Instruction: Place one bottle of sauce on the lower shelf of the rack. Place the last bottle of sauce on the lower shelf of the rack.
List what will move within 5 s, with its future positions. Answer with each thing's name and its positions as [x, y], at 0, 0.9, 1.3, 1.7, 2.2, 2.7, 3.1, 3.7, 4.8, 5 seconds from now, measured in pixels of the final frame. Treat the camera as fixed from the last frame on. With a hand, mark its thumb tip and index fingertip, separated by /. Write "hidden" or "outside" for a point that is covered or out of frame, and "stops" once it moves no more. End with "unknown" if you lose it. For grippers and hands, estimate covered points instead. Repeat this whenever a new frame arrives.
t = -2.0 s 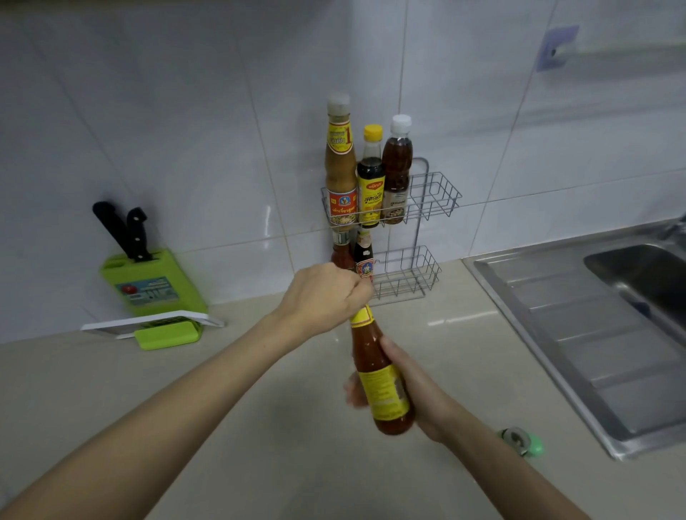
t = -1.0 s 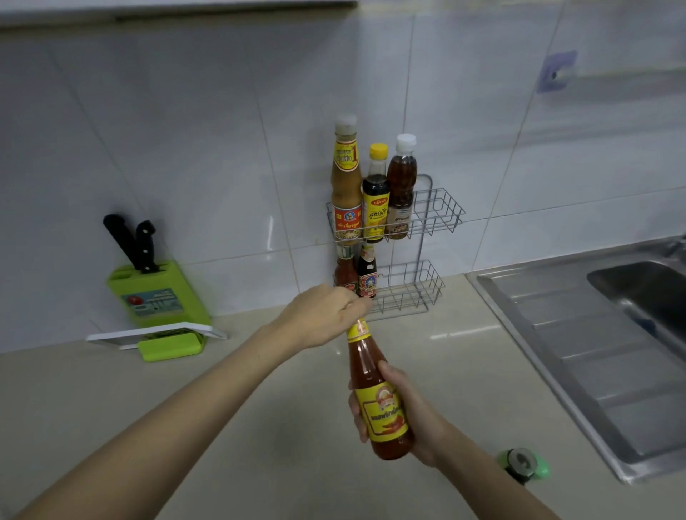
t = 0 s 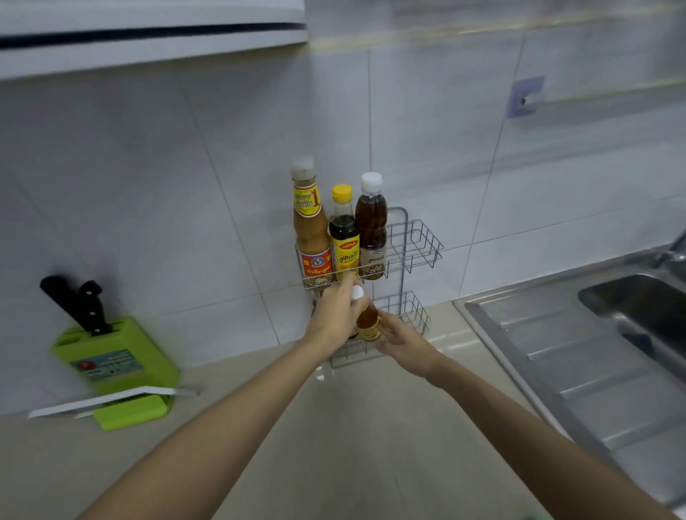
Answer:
small dark sauce bottle with green label: outside outside outside outside outside outside outside outside [359, 497] [356, 493]
green bottle cap: outside outside outside outside outside outside outside outside [371, 459] [370, 455]
left hand: [368, 296]/[361, 291] [372, 298]/[367, 290] [371, 289]/[371, 297] [369, 294]/[364, 307] [363, 294]/[366, 289] [384, 384]/[388, 371] outside/[469, 484] outside [381, 501]/[373, 476] [379, 498]/[373, 470]
right hand: [378, 349]/[368, 316] [390, 343]/[368, 313] [391, 336]/[378, 302] [393, 339]/[378, 302] [389, 332]/[381, 301] [457, 384]/[437, 360] outside/[551, 493] outside/[543, 519] [361, 491]/[363, 434] [369, 478]/[362, 439]

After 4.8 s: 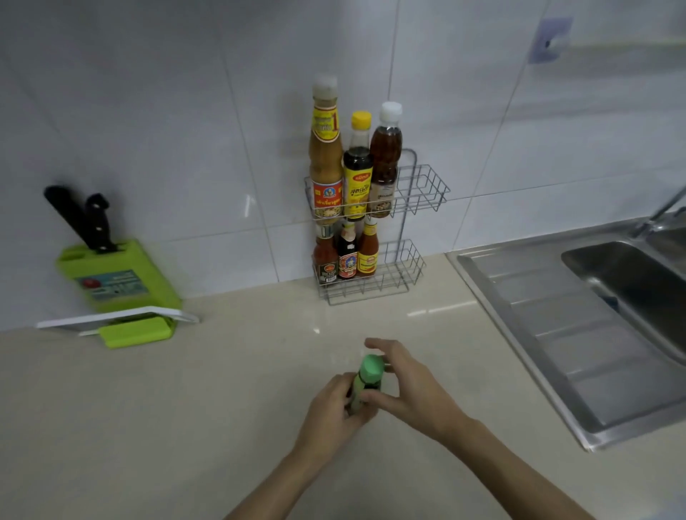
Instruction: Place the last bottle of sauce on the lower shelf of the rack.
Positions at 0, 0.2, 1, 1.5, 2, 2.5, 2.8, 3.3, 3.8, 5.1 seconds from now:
small dark sauce bottle with green label: [362, 392] [361, 389] [359, 381] [361, 390] [371, 390] [371, 388] [371, 385] [373, 381] [376, 355] [390, 244]
green bottle cap: [372, 367] [371, 364] [372, 359] [376, 367] [394, 354] hidden hidden hidden [391, 313] [390, 228]
left hand: [376, 405]/[370, 387] [374, 403]/[369, 382] [367, 396]/[353, 380] [370, 412]/[360, 393] [378, 402]/[376, 392] [391, 405]/[379, 399] [390, 402]/[378, 396] [393, 394]/[380, 389] [389, 376]/[381, 360] [383, 257]/[383, 243]
right hand: [362, 392]/[364, 348] [368, 384]/[364, 352] [371, 372]/[372, 348] [368, 380]/[370, 354] [376, 358]/[402, 360] [377, 337]/[393, 349] [373, 334]/[389, 345] [373, 329]/[392, 343] [376, 324]/[382, 323] [392, 241]/[388, 233]

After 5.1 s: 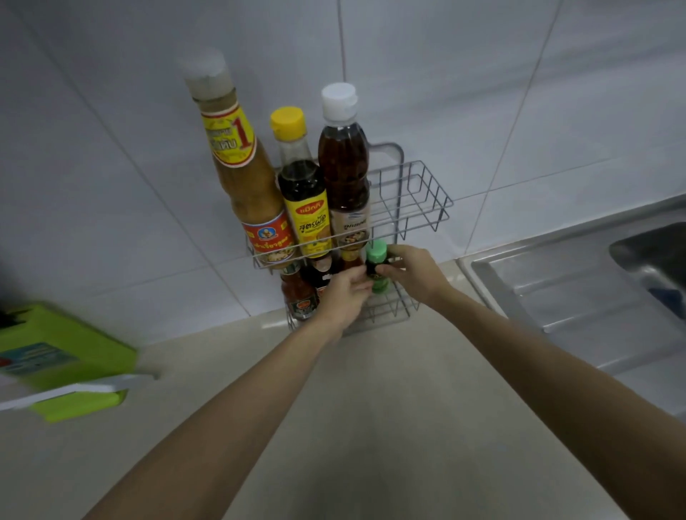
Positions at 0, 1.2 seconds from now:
left hand: [369, 293]/[369, 269] [367, 302]/[370, 291]

